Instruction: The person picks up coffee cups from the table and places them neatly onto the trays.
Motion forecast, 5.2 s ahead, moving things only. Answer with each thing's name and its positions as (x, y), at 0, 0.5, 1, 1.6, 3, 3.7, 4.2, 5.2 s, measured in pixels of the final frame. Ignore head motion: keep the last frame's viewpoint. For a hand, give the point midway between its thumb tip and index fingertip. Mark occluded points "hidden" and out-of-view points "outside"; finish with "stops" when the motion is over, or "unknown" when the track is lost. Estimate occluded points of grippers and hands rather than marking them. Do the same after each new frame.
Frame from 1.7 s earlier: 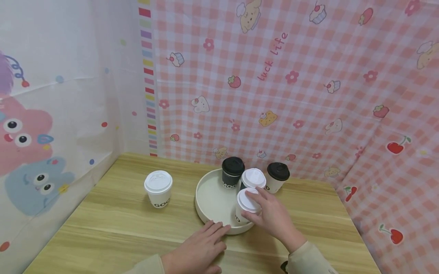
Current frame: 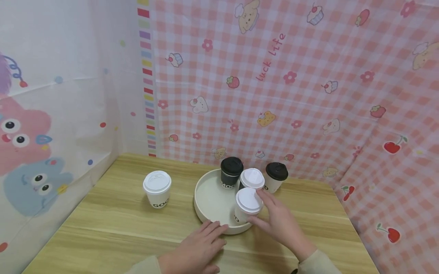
white cup with black lid: (275, 177) (275, 177) (275, 177) (273, 178) (272, 179) (272, 177) (283, 182) (293, 203)
left hand: (220, 250) (213, 230) (205, 213) (201, 199) (199, 209) (202, 219) (208, 226) (210, 229)
right hand: (251, 201) (284, 193) (283, 168) (269, 163) (267, 166) (268, 165) (279, 170) (287, 194)

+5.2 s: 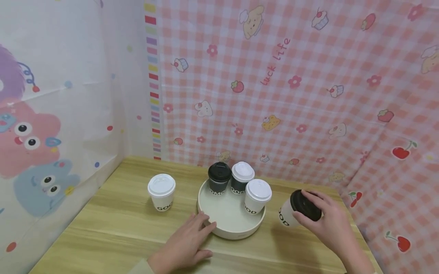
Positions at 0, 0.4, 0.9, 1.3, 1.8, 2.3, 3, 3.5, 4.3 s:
white cup with black lid: (298, 209) (287, 209) (271, 208) (260, 207) (253, 209) (249, 211) (243, 214) stops
right hand: (292, 199) (283, 202) (266, 202) (255, 201) (247, 203) (244, 205) (236, 208) stops

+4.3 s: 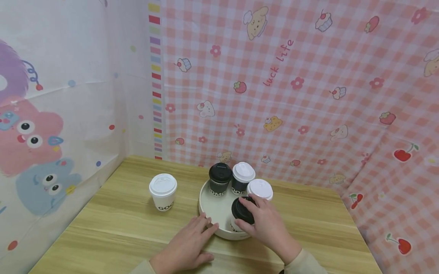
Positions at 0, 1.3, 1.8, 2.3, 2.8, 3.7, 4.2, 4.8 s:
left hand: (215, 235) (215, 236) (216, 235) (216, 235) (216, 235) (214, 238) (189, 220) (165, 190)
right hand: (236, 206) (236, 207) (239, 207) (255, 210) (264, 218) (253, 226) (250, 232) (248, 232)

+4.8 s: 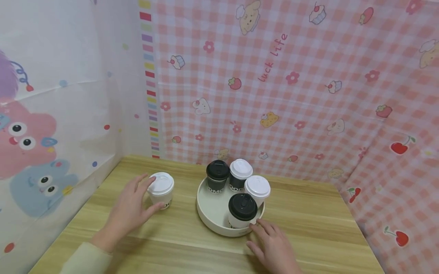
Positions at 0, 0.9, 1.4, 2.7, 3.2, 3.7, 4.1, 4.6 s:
white cup with white lid: (161, 190) (163, 191) (163, 191) (163, 191) (163, 191) (165, 193) (171, 193) (177, 195)
left hand: (161, 189) (171, 180) (173, 181) (172, 183) (172, 183) (171, 183) (177, 184) (183, 186)
right hand: (246, 229) (246, 228) (246, 229) (255, 220) stops

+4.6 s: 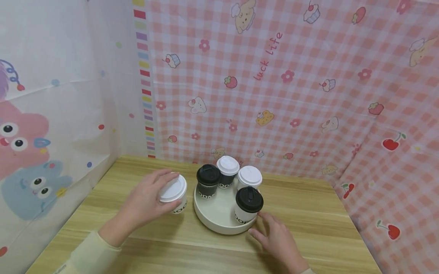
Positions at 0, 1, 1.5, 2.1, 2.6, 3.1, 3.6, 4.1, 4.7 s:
white cup with white lid: (174, 194) (190, 196) (203, 194) (209, 194) (213, 196) (217, 200) (221, 205) stops
left hand: (180, 186) (196, 189) (209, 186) (215, 186) (218, 187) (222, 192) (226, 197) stops

